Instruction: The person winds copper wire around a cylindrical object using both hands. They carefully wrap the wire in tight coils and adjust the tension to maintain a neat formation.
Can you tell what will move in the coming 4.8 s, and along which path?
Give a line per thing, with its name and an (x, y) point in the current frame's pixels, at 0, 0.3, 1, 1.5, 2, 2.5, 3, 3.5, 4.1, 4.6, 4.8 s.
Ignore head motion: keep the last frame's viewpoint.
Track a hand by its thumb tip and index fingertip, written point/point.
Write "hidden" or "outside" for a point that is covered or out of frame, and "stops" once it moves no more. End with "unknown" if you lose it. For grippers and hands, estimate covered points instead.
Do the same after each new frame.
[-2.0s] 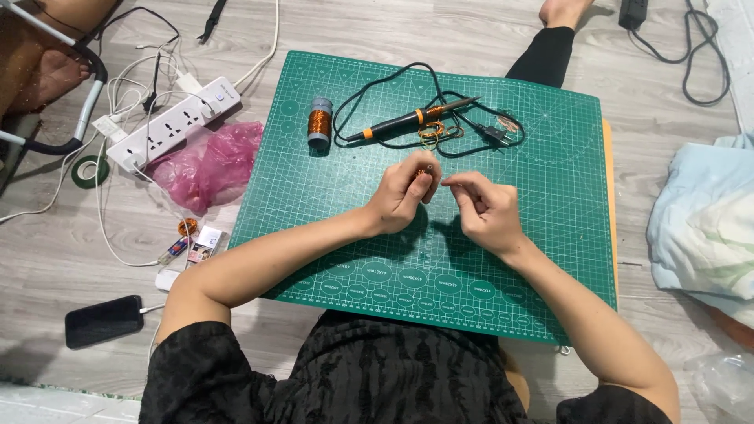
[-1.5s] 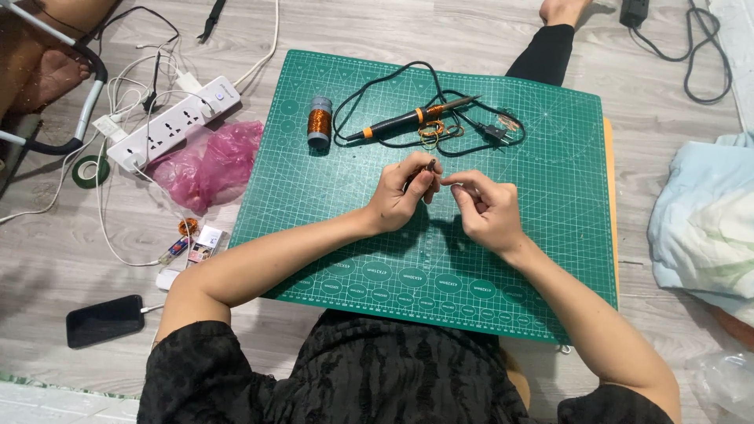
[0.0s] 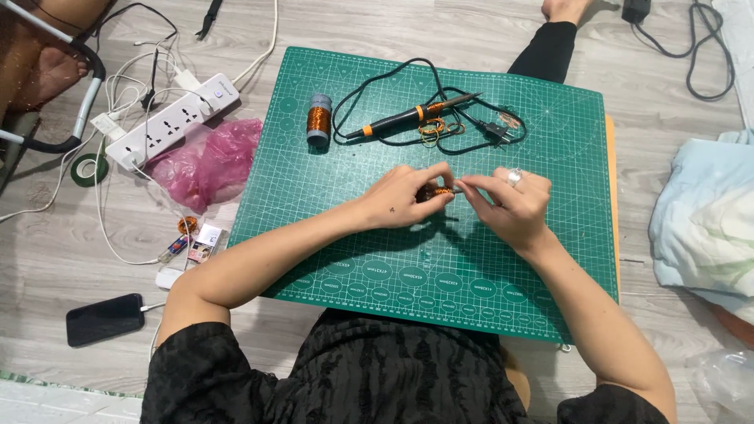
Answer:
small screwdriver wound with copper wire: (437, 191) (418, 163) (440, 203) (427, 169) (434, 199) (439, 206) (428, 179) (417, 154) (423, 161) (433, 169) (435, 169)
left hand: (447, 196)/(449, 190) (439, 161)/(443, 152) (451, 209)/(450, 177) (445, 168)/(447, 163) (452, 206)/(455, 207) (451, 212)/(457, 188) (445, 180)/(444, 177) (431, 155)/(432, 153) (433, 152)/(437, 156) (440, 160)/(441, 165) (439, 160)/(440, 165)
right hand: (464, 174)/(461, 176) (461, 177)/(454, 177) (460, 172)/(462, 172) (455, 188)/(452, 186) (453, 181)/(449, 178) (455, 175)/(457, 177) (471, 166)/(466, 171) (485, 160)/(470, 150) (479, 166)/(476, 131) (455, 167)/(459, 148) (459, 159)/(457, 159)

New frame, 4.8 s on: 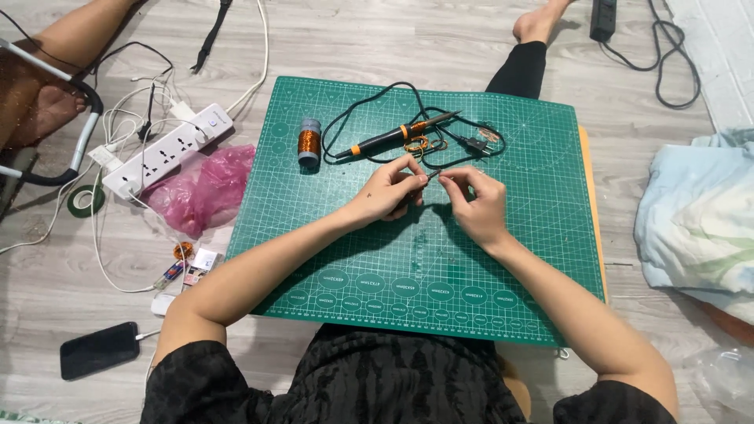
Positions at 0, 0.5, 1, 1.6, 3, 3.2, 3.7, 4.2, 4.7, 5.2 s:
small screwdriver wound with copper wire: (418, 186) (417, 187) (417, 190) (408, 182) (426, 216) stops
left hand: (421, 177)/(423, 182) (420, 178)/(421, 183) (421, 183)/(423, 187) (414, 171)/(418, 174) (438, 223)/(440, 214) (440, 221)/(445, 209) (439, 224)/(439, 216) (439, 228)/(440, 208) (440, 227)/(441, 222) (440, 228)/(439, 227)
right hand: (439, 176)/(438, 176) (453, 178)/(439, 175) (465, 175)/(446, 172) (438, 199)/(421, 201) (439, 182)/(441, 181) (440, 180)/(442, 181) (439, 183)/(443, 182) (438, 186)/(441, 184) (434, 189)/(435, 189) (433, 191)/(434, 190)

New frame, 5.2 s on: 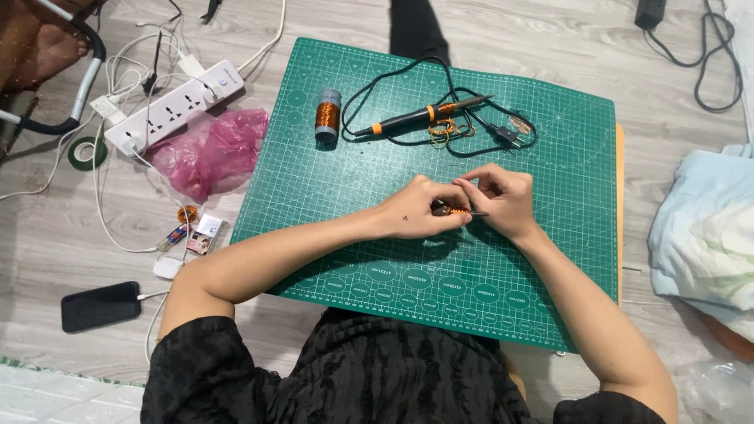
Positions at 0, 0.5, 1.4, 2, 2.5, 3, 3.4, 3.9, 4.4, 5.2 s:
small screwdriver wound with copper wire: (451, 211) (452, 210) (450, 193) (452, 196) (448, 184) (448, 184) (447, 184) (450, 187) (451, 188) (451, 208)
left hand: (466, 219)/(464, 218) (463, 217)/(462, 217) (464, 198)/(467, 195) (466, 204)/(470, 197) (462, 186)/(467, 187) (459, 184)/(464, 184) (457, 184)/(465, 183) (461, 189)/(467, 188) (464, 192)/(470, 189) (466, 211)/(465, 175)
right hand: (460, 179)/(461, 177) (459, 180)/(460, 178) (468, 178)/(449, 172) (465, 182)/(449, 170) (466, 176)/(450, 161) (466, 177)/(452, 165) (466, 179)/(450, 165) (465, 174)/(451, 164) (464, 174)/(453, 165) (470, 165)/(467, 161)

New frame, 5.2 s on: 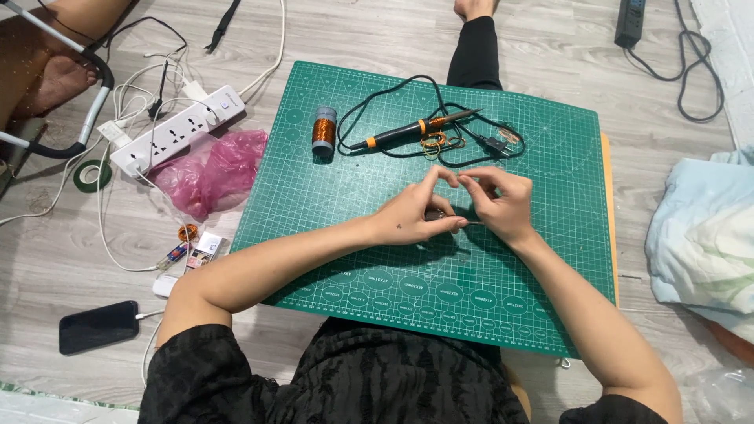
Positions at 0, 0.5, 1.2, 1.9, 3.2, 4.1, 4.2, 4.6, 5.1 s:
small screwdriver wound with copper wire: (443, 217) (443, 212) (448, 202) (443, 211) (444, 210) (433, 180) (433, 180) (435, 183) (446, 218)
left hand: (457, 219)/(456, 185) (460, 211)/(462, 210) (454, 190)/(458, 191) (461, 210)/(462, 205) (459, 210)/(462, 199) (434, 164)/(438, 167) (433, 166)/(437, 167) (435, 168)/(441, 169) (459, 216)/(459, 197)
right hand: (460, 176)/(457, 172) (473, 176)/(473, 177) (466, 185)/(453, 183) (470, 179)/(476, 183) (457, 191)/(461, 189) (462, 188)/(450, 183) (462, 189)/(448, 184) (460, 191)/(448, 189) (463, 184)/(459, 175)

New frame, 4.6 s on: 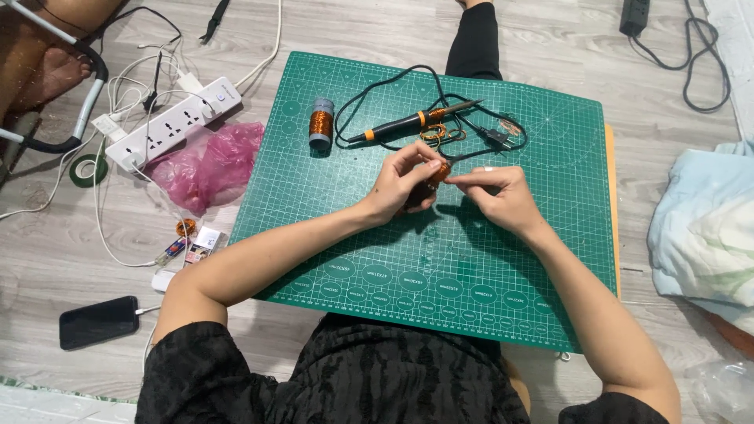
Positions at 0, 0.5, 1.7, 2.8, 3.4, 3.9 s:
small screwdriver wound with copper wire: (436, 177) (447, 212) (432, 173) (446, 199) (429, 172) (434, 180)
left hand: (436, 160)/(442, 162) (460, 210)/(460, 190) (433, 157)/(434, 162) (457, 197)/(460, 191) (438, 159)/(441, 156) (442, 173)/(446, 167)
right hand: (462, 184)/(449, 182) (465, 177)/(460, 168) (459, 183)/(441, 185) (469, 170)/(472, 170) (460, 176)/(451, 178) (455, 190)/(445, 191)

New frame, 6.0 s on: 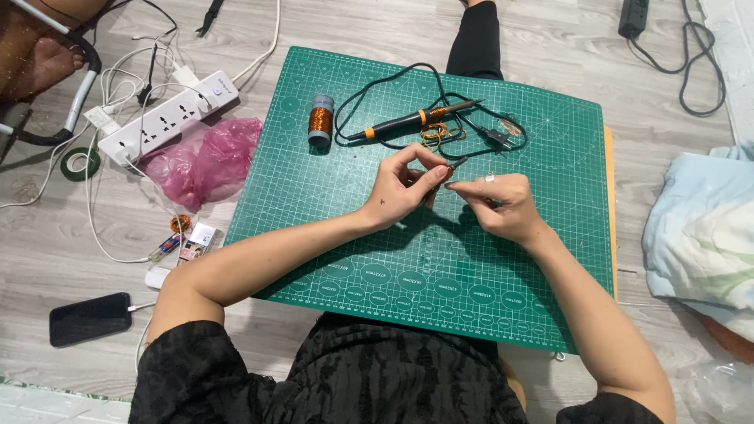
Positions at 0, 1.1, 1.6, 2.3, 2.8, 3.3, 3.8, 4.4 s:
small screwdriver wound with copper wire: (435, 175) (439, 182) (441, 186) (442, 186) (443, 187) (448, 206) (444, 208) (437, 178)
left hand: (441, 165)/(448, 159) (445, 174)/(450, 166) (447, 180)/(453, 171) (447, 182)/(453, 174) (447, 182)/(453, 176) (457, 206)/(458, 181) (460, 212)/(463, 204) (448, 174)/(451, 167)
right hand: (460, 186)/(447, 190) (462, 189)/(445, 188) (460, 192)/(449, 199) (458, 192)/(454, 204) (458, 195)/(449, 201) (463, 183)/(465, 185) (464, 195)/(480, 202) (465, 182)/(462, 184)

